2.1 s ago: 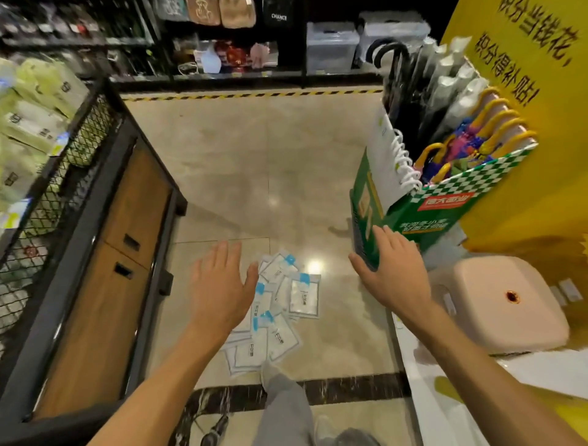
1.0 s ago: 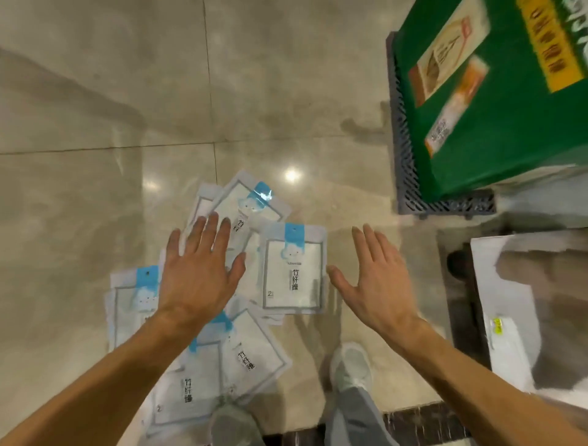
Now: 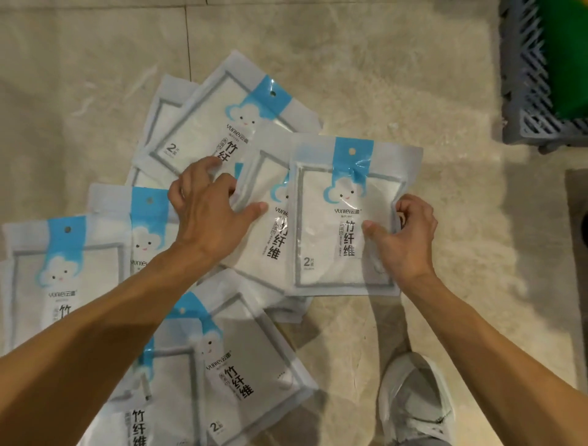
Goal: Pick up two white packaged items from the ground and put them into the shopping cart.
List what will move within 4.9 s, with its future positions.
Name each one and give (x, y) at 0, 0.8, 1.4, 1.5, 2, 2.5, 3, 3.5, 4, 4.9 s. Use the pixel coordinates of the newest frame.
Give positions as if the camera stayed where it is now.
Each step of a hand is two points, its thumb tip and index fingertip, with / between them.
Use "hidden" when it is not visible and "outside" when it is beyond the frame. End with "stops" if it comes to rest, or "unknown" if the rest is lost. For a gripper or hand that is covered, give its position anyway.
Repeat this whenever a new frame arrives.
white cloth packet with blue tab: (349, 217) outside hidden hidden hidden hidden hidden hidden hidden hidden

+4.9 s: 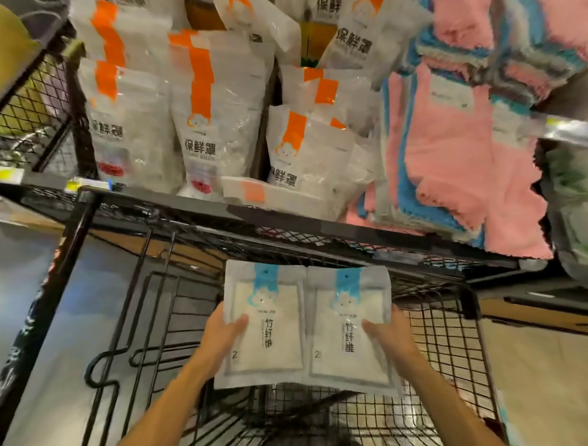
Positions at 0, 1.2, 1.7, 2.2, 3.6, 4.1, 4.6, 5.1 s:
white cloth packet with blue tab: (264, 325) (271, 311) stops
white cloth packet with blue tab: hidden hidden hidden hidden (491, 417) (491, 417) (491, 417) (476, 407)
left hand: (245, 317)/(245, 305) (266, 317)/(246, 289) (367, 398)/(328, 323) outside outside outside (494, 413)/(492, 397) (474, 405)/(471, 384)
right hand: (363, 327)/(371, 314) (392, 315)/(409, 281) (551, 397)/(569, 324) outside outside outside outside outside

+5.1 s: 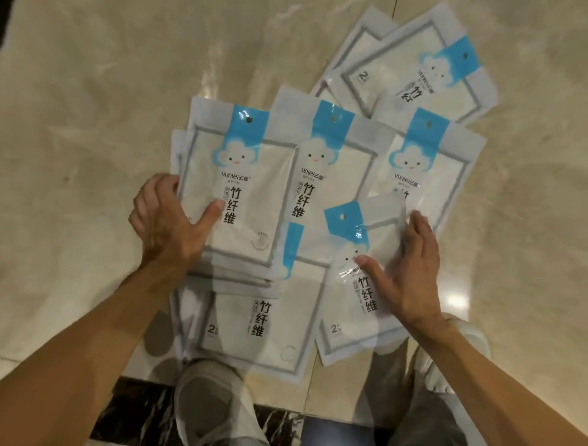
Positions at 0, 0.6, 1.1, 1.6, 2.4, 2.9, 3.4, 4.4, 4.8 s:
white cloth packet with blue tab: (235, 189) (225, 176) hidden hidden hidden hidden hidden hidden hidden
white cloth packet with blue tab: (361, 280) (420, 221) hidden hidden hidden hidden hidden hidden hidden
left hand: (220, 201)/(177, 183) (210, 218)/(199, 183) unknown
right hand: (359, 254)/(405, 222) (432, 206)/(452, 182) unknown

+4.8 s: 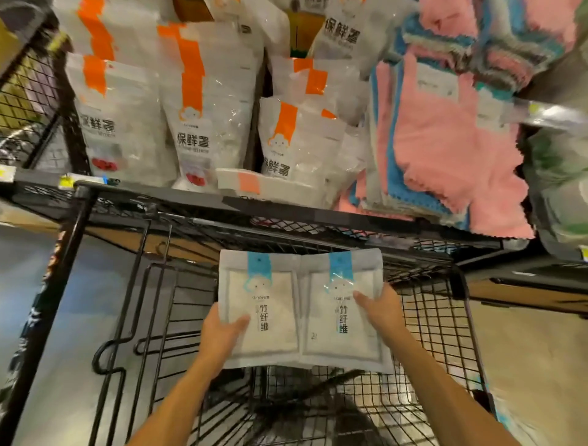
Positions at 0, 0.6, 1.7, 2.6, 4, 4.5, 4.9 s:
white cloth packet with blue tab: (260, 308) (261, 308) outside hidden hidden hidden hidden
white cloth packet with blue tab: (343, 310) (335, 309) (389, 384) stops
left hand: (246, 318)/(234, 304) (250, 311)/(237, 290) (369, 387)/(319, 310) outside outside (482, 384)/(476, 367) (457, 376)/(452, 356)
right hand: (356, 295)/(363, 288) (347, 298)/(368, 286) (539, 372)/(550, 298) outside outside (508, 445)/outside (485, 423)/outside

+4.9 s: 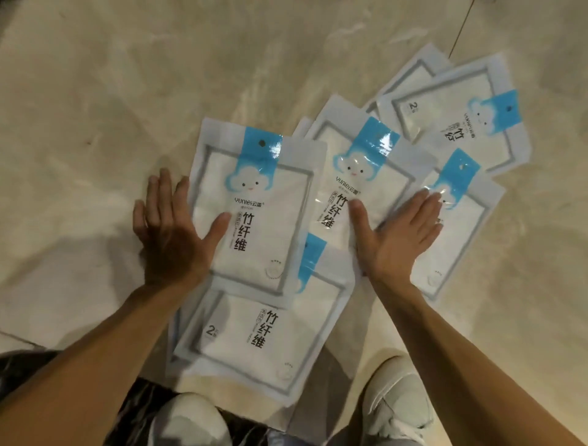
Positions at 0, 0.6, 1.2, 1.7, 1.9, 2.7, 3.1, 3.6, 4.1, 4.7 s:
white cloth packet with blue tab: (253, 211) (223, 170) hidden hidden hidden hidden hidden hidden hidden hidden
white cloth packet with blue tab: (354, 184) (405, 162) hidden hidden hidden hidden hidden hidden hidden hidden
left hand: (227, 214)/(186, 188) (190, 188)/(180, 163) unknown
right hand: (356, 201)/(425, 195) (421, 173)/(442, 155) unknown

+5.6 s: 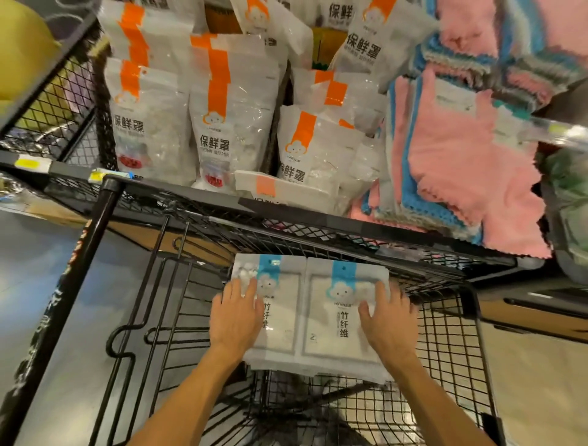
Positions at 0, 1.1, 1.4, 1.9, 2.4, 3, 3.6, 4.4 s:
white cloth packet with blue tab: (268, 310) (283, 399) (283, 399) hidden hidden hidden hidden hidden
white cloth packet with blue tab: (343, 315) outside outside hidden hidden hidden hidden hidden
white cloth packet with blue tab: (445, 431) (445, 431) (445, 431) (445, 431) (445, 431) (445, 431) (445, 431) (463, 421)
white cloth packet with blue tab: hidden hidden (484, 437) (484, 437) (484, 437) (484, 437) (484, 437) outside
left hand: (259, 298)/(249, 282) outside/(514, 406) outside outside outside outside (460, 425)/(457, 400) (461, 416)/(459, 408)
right hand: (361, 302)/(379, 282) outside unknown

